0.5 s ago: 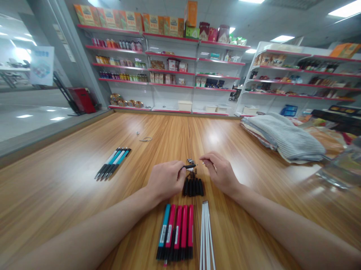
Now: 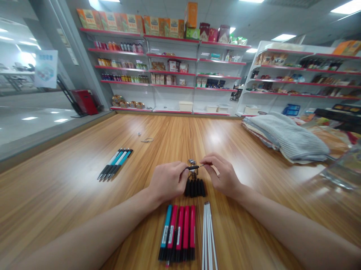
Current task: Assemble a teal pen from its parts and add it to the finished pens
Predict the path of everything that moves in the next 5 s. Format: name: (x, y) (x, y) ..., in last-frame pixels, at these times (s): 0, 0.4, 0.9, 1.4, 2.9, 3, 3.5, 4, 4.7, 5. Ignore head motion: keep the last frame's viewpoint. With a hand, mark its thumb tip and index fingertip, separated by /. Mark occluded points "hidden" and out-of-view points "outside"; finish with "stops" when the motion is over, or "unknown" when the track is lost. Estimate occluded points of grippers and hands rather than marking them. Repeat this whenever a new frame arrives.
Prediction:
left hand: (188, 171)/(188, 172) (188, 171)/(188, 173) (188, 171)/(187, 173) (187, 171)/(187, 172) (189, 172)/(192, 169) (189, 172)/(193, 168) (192, 170)/(194, 168) (193, 171)/(193, 170) (193, 175)/(193, 175) (193, 173)/(192, 174)
right hand: (208, 166)/(202, 164) (207, 166)/(202, 165) (205, 168)/(199, 166) (209, 164)/(200, 161) (205, 167)/(200, 165) (206, 167)/(200, 164) (204, 171)/(198, 165) (204, 174)/(196, 166) (204, 176)/(196, 166) (204, 178)/(194, 166)

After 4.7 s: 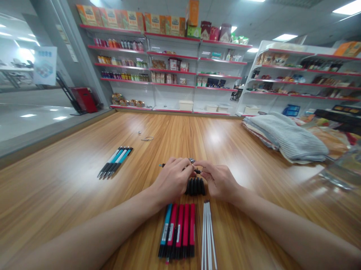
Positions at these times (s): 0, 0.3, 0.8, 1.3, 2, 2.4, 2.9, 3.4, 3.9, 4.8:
teal pen with black grip: (183, 168) (183, 168) (182, 169) (181, 165) (195, 166) (197, 169) (198, 172) (200, 170) (201, 172) (198, 168)
silver metal pen tip: hidden hidden hidden (203, 173) hidden hidden (179, 166) hidden hidden hidden
left hand: (193, 173)/(193, 173) (192, 172)/(192, 173) (193, 172)/(192, 173) (189, 170)/(191, 172) (190, 164)/(187, 162) (193, 167)/(192, 168) (196, 171)/(194, 171) (188, 160)/(188, 167) (190, 165)/(188, 161) (182, 166)/(185, 171)
right hand: (204, 174)/(196, 165) (204, 176)/(194, 165) (205, 177)/(194, 163) (206, 181)/(201, 160) (201, 175)/(196, 167) (200, 176)/(194, 167) (203, 178)/(201, 179) (202, 175)/(204, 179) (203, 177)/(205, 181) (203, 173)/(199, 166)

